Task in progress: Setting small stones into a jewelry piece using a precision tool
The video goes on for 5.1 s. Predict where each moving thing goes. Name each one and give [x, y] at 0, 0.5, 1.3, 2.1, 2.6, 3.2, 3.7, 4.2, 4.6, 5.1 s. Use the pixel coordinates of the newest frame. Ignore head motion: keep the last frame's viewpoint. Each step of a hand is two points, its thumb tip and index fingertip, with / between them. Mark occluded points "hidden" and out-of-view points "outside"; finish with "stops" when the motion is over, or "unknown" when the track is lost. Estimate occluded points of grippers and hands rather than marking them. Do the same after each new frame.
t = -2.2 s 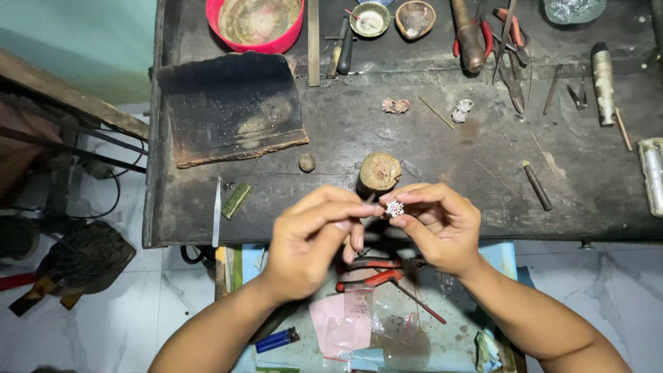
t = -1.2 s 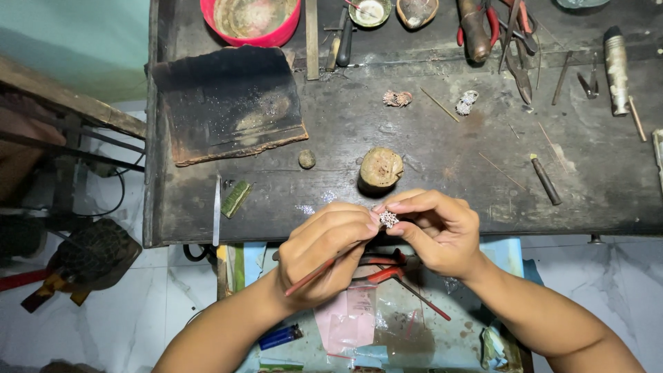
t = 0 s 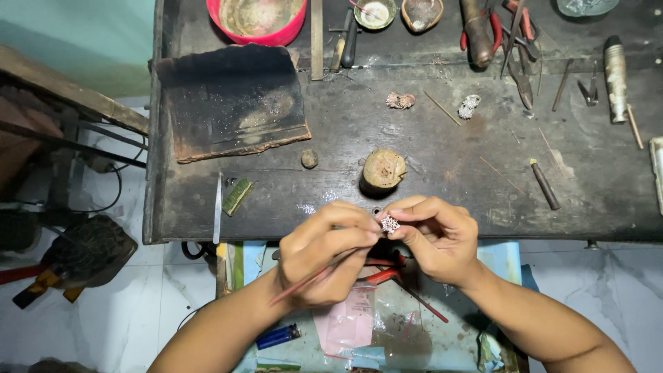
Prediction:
ornate stone-studded ring: [390, 224] [409, 211] [403, 210] [404, 216] [404, 214] [406, 212] [407, 210] [420, 201] [421, 193] [419, 186]
thin reddish-brown setting tool: [308, 281] [301, 273] [292, 262] stops
left hand: [374, 237]/[377, 241] [356, 249]/[375, 220] [377, 230]/[391, 209] [380, 233]/[392, 221] [376, 230]/[391, 223] [380, 223]/[398, 217] [375, 220]/[397, 216] [290, 166]/[304, 155] [289, 176]/[307, 158] [285, 188]/[308, 161]
right hand: [388, 226]/[389, 218] [407, 223]/[422, 212] [404, 216]/[414, 223] [408, 220]/[414, 232] [410, 215]/[416, 232] [404, 214]/[414, 225] [406, 208]/[415, 222] [425, 207]/[459, 195] [422, 200]/[459, 186] [419, 195]/[454, 181]

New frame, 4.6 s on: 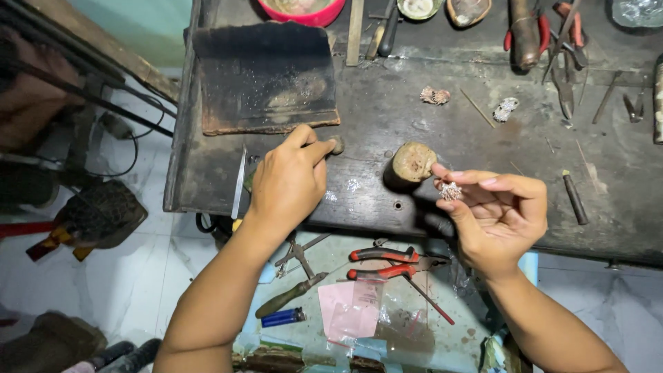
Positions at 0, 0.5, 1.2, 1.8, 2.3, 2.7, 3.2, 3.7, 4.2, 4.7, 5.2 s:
ornate stone-studded ring: [450, 192] [449, 185] [451, 185] [450, 185] [448, 188] [444, 191] [418, 209] stops
left hand: [316, 160]/[335, 144] [310, 172]/[335, 147] [331, 193]/[340, 190] [334, 193]/[338, 193] [337, 192]/[336, 196] [336, 192]/[344, 190] [381, 219]/[399, 208] [377, 218]/[404, 205] stops
right hand: [450, 199]/[491, 189] [447, 194]/[487, 184] [446, 194]/[485, 182] [444, 195]/[484, 183] [443, 200]/[481, 186] [439, 202]/[474, 189] [414, 222]/[443, 208] [415, 218]/[430, 205] [414, 216]/[425, 204] stops

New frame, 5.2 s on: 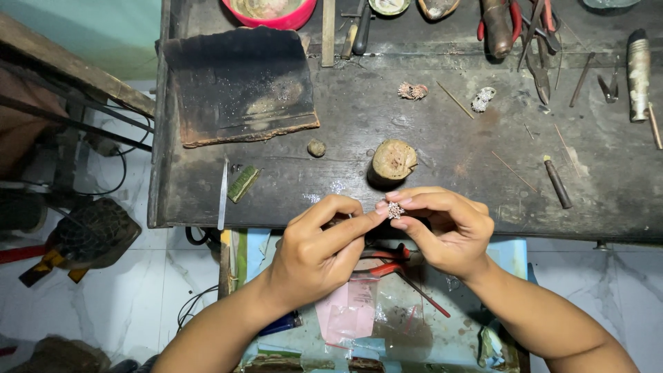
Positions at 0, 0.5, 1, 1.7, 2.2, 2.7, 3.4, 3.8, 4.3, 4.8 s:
left hand: [356, 225]/[383, 211] [360, 224]/[384, 219] [360, 225]/[382, 212] [364, 229]/[385, 213] [362, 234]/[387, 224] [363, 233]/[387, 225] [377, 231]/[390, 212] [378, 232]/[388, 222] [379, 234]/[389, 220] [371, 222]/[390, 212]
right hand: [394, 219]/[405, 207] [391, 217]/[403, 208] [395, 218]/[403, 215] [398, 214]/[407, 227] [399, 220]/[407, 231] [400, 216]/[406, 228] [405, 226]/[424, 212] [396, 226]/[410, 233] [401, 224]/[410, 239] [390, 211]/[402, 223]

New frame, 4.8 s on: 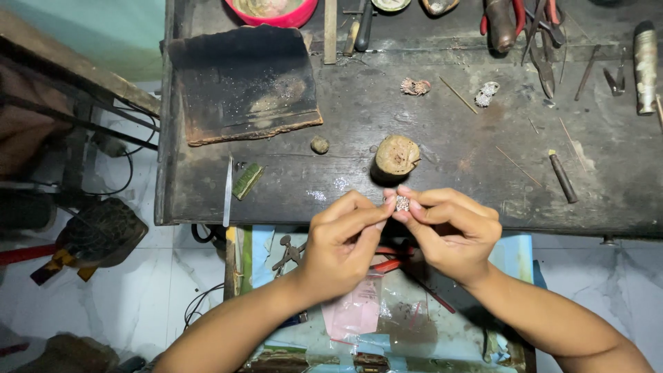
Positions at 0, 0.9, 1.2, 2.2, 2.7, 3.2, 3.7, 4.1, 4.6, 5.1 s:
ornate stone-studded ring: [402, 204] [418, 199] [416, 196] [416, 189] [416, 189] [417, 187] [418, 184] [421, 181] stops
left hand: [379, 218]/[398, 208] [313, 163]/[325, 152] [308, 166]/[325, 153] [320, 193]/[331, 189] [316, 184]/[329, 182] stops
right hand: [398, 207]/[410, 219] [411, 210]/[429, 197] [410, 209]/[428, 197] [411, 201]/[427, 190] [412, 201]/[429, 190] [413, 199]/[428, 184] [415, 196]/[427, 180] [418, 192]/[432, 178] [423, 190]/[436, 176] [419, 193]/[438, 178]

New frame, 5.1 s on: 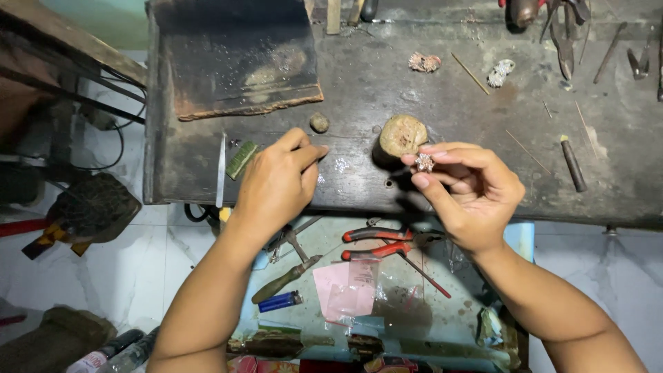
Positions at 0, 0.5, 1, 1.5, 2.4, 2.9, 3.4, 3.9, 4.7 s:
ornate stone-studded ring: [424, 164] [423, 165] [468, 146] [474, 146] [545, 124] [509, 136] [429, 197] [415, 205] [412, 203]
left hand: [311, 163]/[325, 158] [313, 156]/[328, 142] [300, 134]/[320, 119] [301, 133]/[319, 120] [304, 133]/[322, 116] [324, 150]/[339, 135] [361, 208]/[387, 195] [366, 220]/[396, 207] [369, 218]/[398, 205]
right hand: [416, 175]/[437, 160] [417, 176]/[438, 164] [461, 153]/[503, 136] [469, 153]/[492, 136] [540, 133]/[574, 115] [503, 144]/[529, 126] [421, 209]/[433, 189] [408, 219]/[428, 196] [408, 212]/[421, 196]

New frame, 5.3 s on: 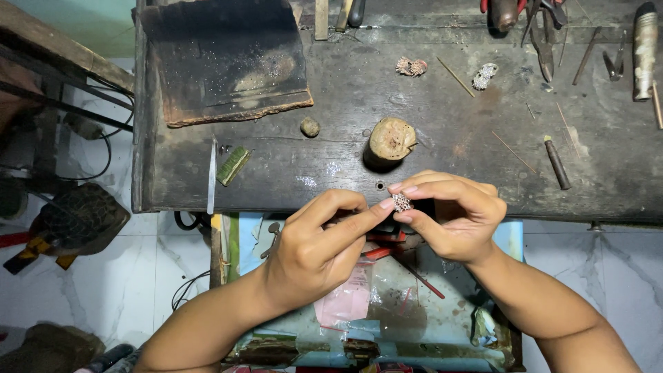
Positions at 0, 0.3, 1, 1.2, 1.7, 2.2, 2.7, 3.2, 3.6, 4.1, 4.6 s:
ornate stone-studded ring: [401, 202] [400, 203] [394, 201] [395, 201] [399, 198] [397, 200] [399, 205] [401, 207] [409, 177] [409, 171] [405, 170]
left hand: [361, 219]/[385, 204] [362, 221]/[387, 206] [354, 217]/[381, 202] [351, 211]/[381, 203] [372, 211]/[390, 193] [377, 211]/[392, 198] [382, 210]/[392, 217] [382, 212]/[391, 222] [329, 172]/[350, 162] [290, 146]/[306, 135] [304, 171]/[322, 162]
right hand: [398, 209]/[408, 195] [396, 207]/[405, 193] [390, 209]/[402, 196] [389, 213]/[403, 197] [395, 210]/[406, 200] [395, 212]/[409, 212] [399, 210]/[410, 222] [403, 208]/[412, 222] [409, 184]/[426, 191] [410, 182]/[424, 182] [406, 178]/[421, 179]

